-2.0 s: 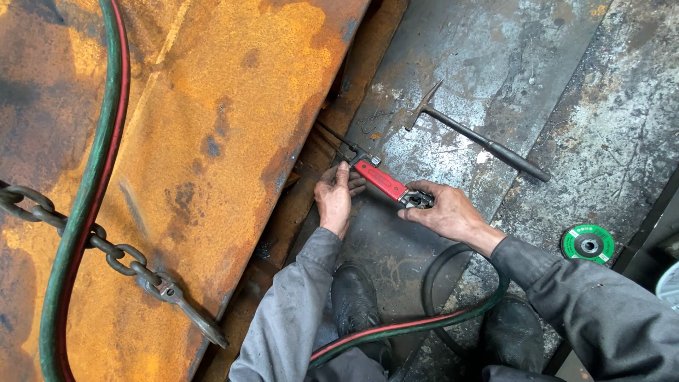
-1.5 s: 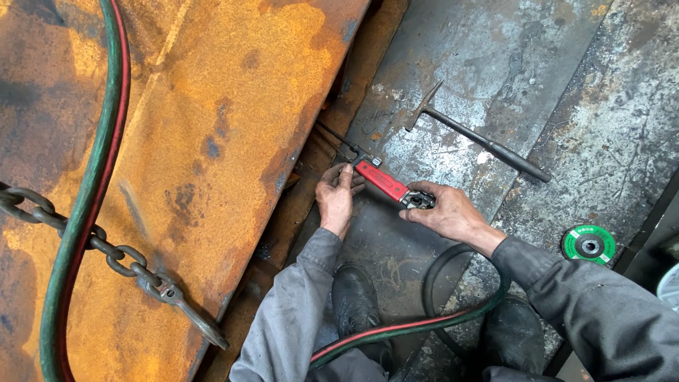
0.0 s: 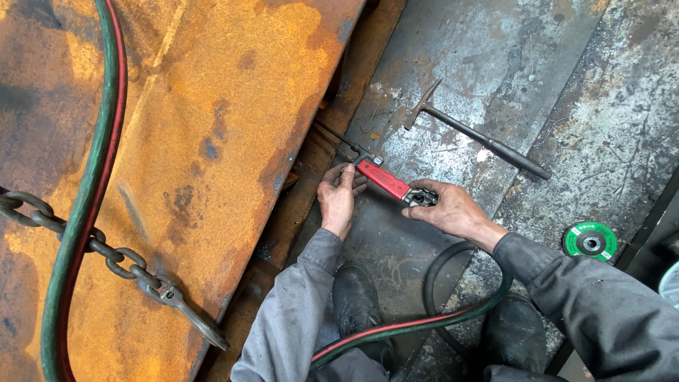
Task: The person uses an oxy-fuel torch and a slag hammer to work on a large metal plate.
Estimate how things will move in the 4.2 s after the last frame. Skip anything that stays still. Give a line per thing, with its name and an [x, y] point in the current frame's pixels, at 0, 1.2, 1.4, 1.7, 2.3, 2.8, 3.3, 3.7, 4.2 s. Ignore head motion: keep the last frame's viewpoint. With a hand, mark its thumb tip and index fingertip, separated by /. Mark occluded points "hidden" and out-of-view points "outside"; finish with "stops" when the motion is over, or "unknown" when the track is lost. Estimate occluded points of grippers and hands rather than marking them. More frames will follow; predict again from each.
left hand: [350, 166]/[350, 164] [379, 180]/[388, 184] [386, 200]/[394, 192] [410, 213]/[415, 202] [408, 211]/[411, 205] stops

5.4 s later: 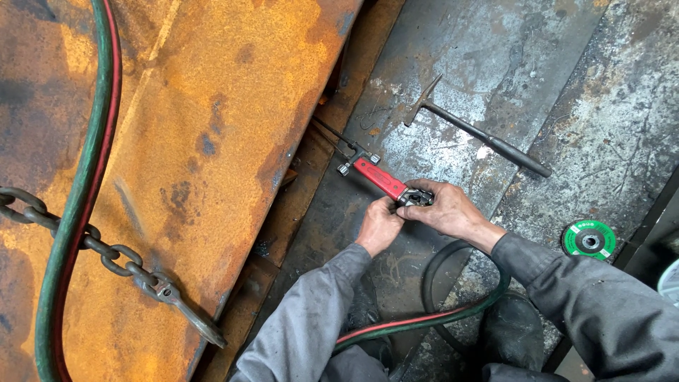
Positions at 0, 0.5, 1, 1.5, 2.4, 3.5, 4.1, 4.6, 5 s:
left hand: [401, 210]/[404, 202] [348, 172]/[340, 163] [344, 166]/[346, 161] [344, 166]/[346, 161] [368, 154]/[371, 164] [371, 155]/[378, 159] [356, 160]/[359, 164] [345, 165]/[348, 163] [348, 165]/[349, 162]

